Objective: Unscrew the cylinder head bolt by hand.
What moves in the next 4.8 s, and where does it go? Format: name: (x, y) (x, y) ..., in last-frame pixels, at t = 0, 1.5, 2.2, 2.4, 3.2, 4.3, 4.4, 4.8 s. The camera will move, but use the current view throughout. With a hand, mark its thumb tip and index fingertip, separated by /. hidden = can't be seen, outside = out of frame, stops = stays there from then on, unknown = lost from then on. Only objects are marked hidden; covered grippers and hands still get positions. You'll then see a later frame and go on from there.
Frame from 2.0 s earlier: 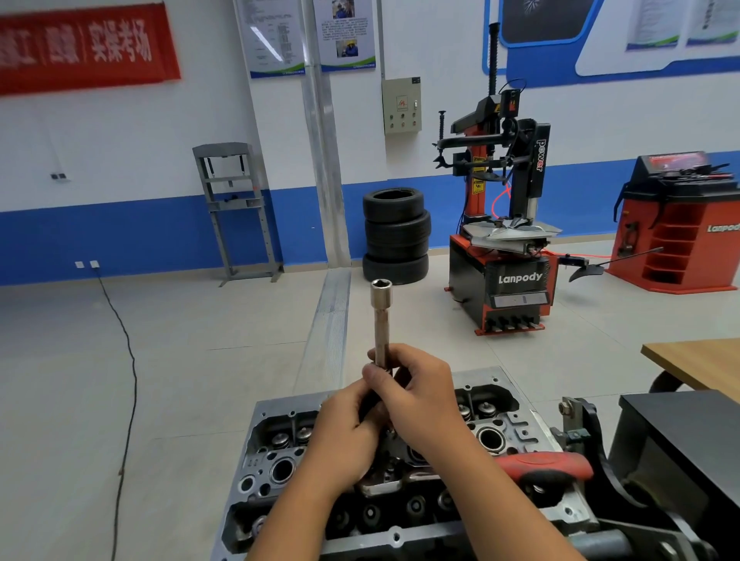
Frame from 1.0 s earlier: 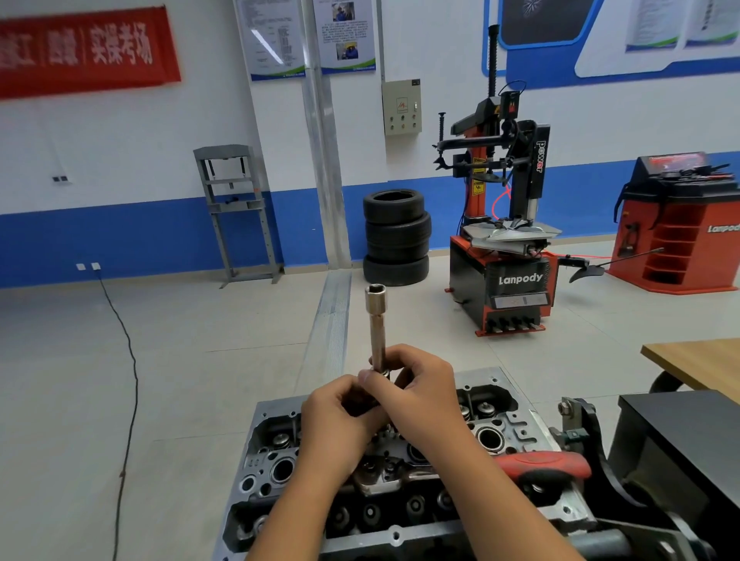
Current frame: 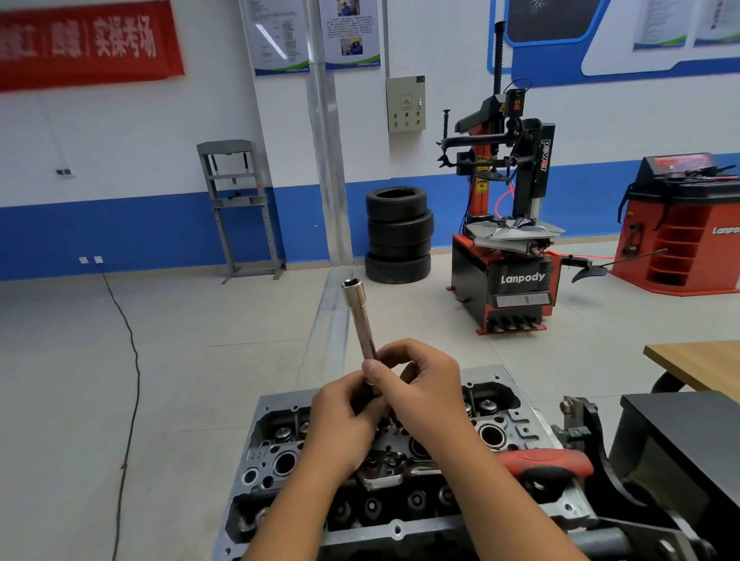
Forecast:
long chrome socket extension with bit: (369, 350) (385, 351) (368, 354) (375, 350) (374, 352) (384, 351) (371, 350) (382, 349)
left hand: (390, 391)/(398, 375) (390, 394)/(411, 389) (387, 397)/(389, 377) (388, 392)/(402, 366) (388, 394)/(399, 373) (390, 395)/(404, 369) (389, 393)/(392, 372) (386, 393)/(403, 370)

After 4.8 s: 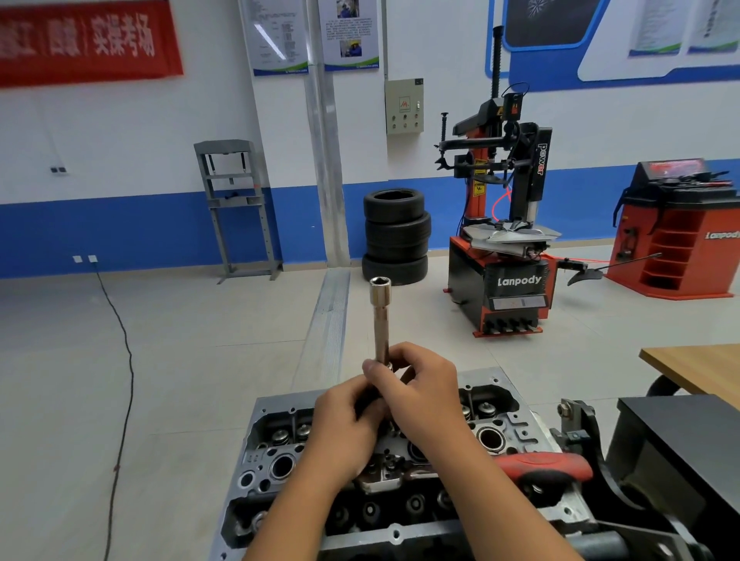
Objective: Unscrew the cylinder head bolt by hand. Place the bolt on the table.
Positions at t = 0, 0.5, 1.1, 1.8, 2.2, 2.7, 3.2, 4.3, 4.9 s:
long chrome socket extension with bit: (382, 352) (387, 354) (374, 352) (372, 350) (376, 341) (392, 315) (462, 294) outside outside
long dark cylinder head bolt: hidden hidden hidden hidden hidden (376, 406) hidden outside outside
left hand: (385, 395)/(403, 373) (390, 401)/(399, 382) (384, 392)/(399, 365) (379, 385)/(395, 367) (393, 399)/(394, 361) (393, 403)/(396, 407) (390, 409)/(393, 395) (720, 332)/(710, 338) outside
right hand: (369, 363)/(372, 370) (370, 364)/(374, 370) (362, 366)/(366, 370) (357, 363)/(368, 376) (361, 358)/(371, 375) (370, 329)/(378, 344) (435, 301)/(436, 326) (715, 375)/outside outside

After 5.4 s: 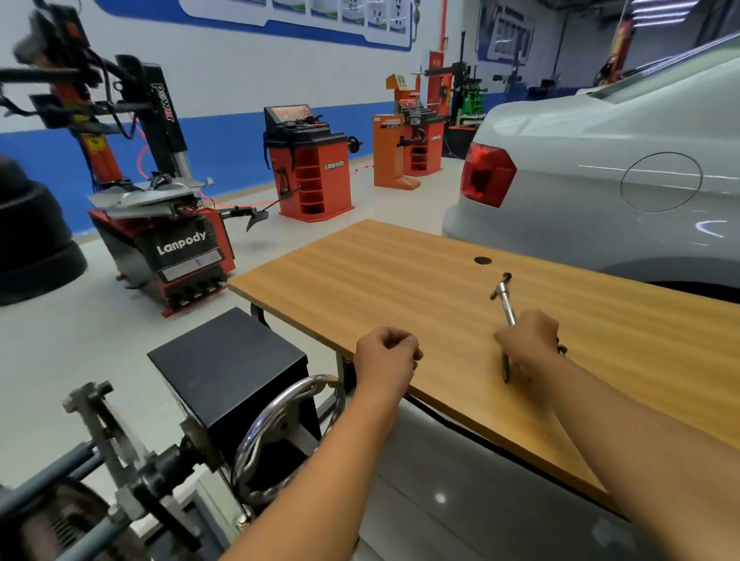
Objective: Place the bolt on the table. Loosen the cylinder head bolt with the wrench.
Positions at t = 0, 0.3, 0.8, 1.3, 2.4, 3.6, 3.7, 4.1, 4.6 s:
long chrome socket extension with bit: (512, 324) (467, 290) outside hidden hidden hidden hidden hidden hidden
long dark cylinder head bolt: (505, 362) (510, 380) hidden hidden hidden hidden hidden hidden hidden
left hand: (408, 340)/(415, 341) (432, 332)/(441, 346) outside/(40, 322) unknown
right hand: (505, 338)/(516, 337) (457, 274)/(455, 297) outside unknown

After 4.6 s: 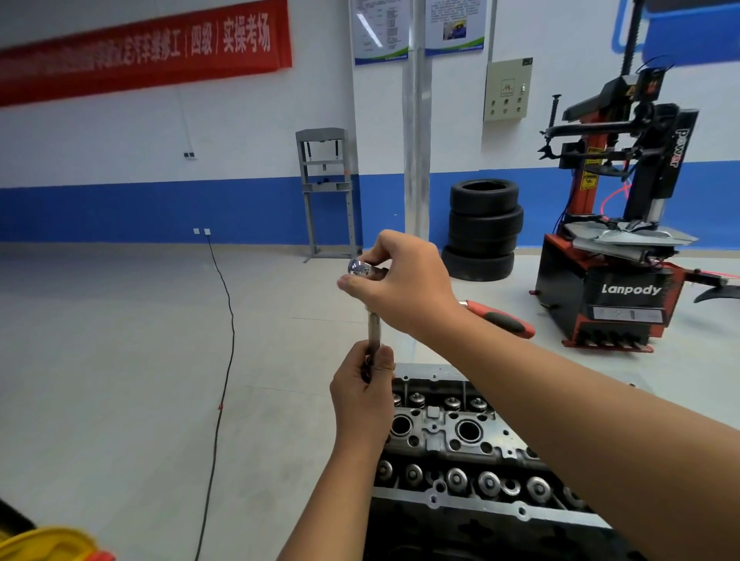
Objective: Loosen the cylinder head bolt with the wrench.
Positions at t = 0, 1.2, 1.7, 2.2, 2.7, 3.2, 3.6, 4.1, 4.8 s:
ratchet wrench with red handle: (453, 303) (462, 302) (463, 290) (470, 288) (460, 280) (461, 259) (465, 262) (478, 274) (465, 270)
right hand: (337, 277)/(365, 270) (360, 264)/(379, 264) (369, 261)/(389, 260) (359, 270)/(378, 261) (335, 297)/(367, 267) (342, 316)/(361, 276) (347, 304)/(368, 263) (345, 309)/(374, 267) (399, 303)/(374, 270)

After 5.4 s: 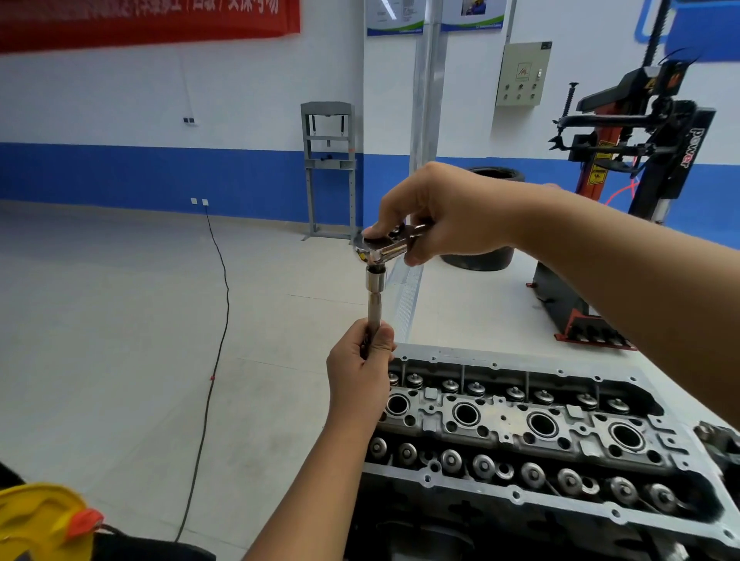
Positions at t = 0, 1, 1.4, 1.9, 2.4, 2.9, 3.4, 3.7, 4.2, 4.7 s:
long chrome socket extension with bit: (373, 326) (372, 329) (368, 319) (377, 312) (375, 310) (378, 296) (376, 292) (377, 290) (378, 283) (379, 281)
ratchet wrench with red handle: (457, 216) (483, 265) (483, 274) (490, 275) (477, 307) (478, 294) (480, 288) (484, 284) (485, 272) (482, 264)
left hand: (387, 321)/(394, 330) (383, 321)/(393, 331) (365, 270)/(389, 274) (377, 259)/(395, 278) (377, 256)/(392, 275) (404, 279)/(389, 293) (406, 277)/(396, 290) (407, 274)/(404, 287) (404, 271)/(394, 280) (401, 268)/(394, 279)
right hand: (407, 262)/(374, 242) (397, 270)/(385, 246) (398, 267)/(380, 238) (404, 253)/(395, 236) (409, 274)/(388, 248) (435, 314)/(464, 302) (481, 292)/(485, 304) (480, 283)/(481, 294) (477, 272)/(476, 278) (477, 266)/(468, 268)

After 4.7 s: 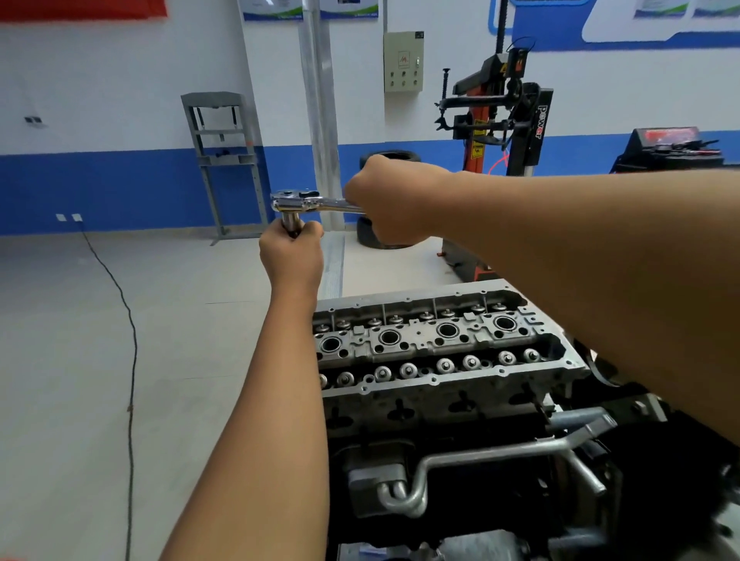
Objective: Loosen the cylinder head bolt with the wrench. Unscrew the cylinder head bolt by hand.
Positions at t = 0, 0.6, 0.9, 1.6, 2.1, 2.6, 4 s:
long chrome socket extension with bit: (294, 241) (293, 251) (267, 252) (272, 253) (291, 253) (297, 263) (285, 257)
ratchet wrench with red handle: (379, 208) (363, 200) (323, 193) (372, 204) (381, 210) (390, 154) (449, 381)
left hand: (313, 227)/(307, 236) (320, 245)/(305, 258) (295, 241)/(281, 254) (293, 248)/(280, 253) (279, 215)/(298, 246) (278, 219)/(304, 245) (290, 257)/(303, 267)
right hand: (375, 211)/(369, 213) (356, 185)/(354, 187) (317, 187)/(318, 193) (305, 221)/(310, 203) (306, 210)/(275, 190) (330, 136)/(299, 102) (265, 217)/(278, 220)

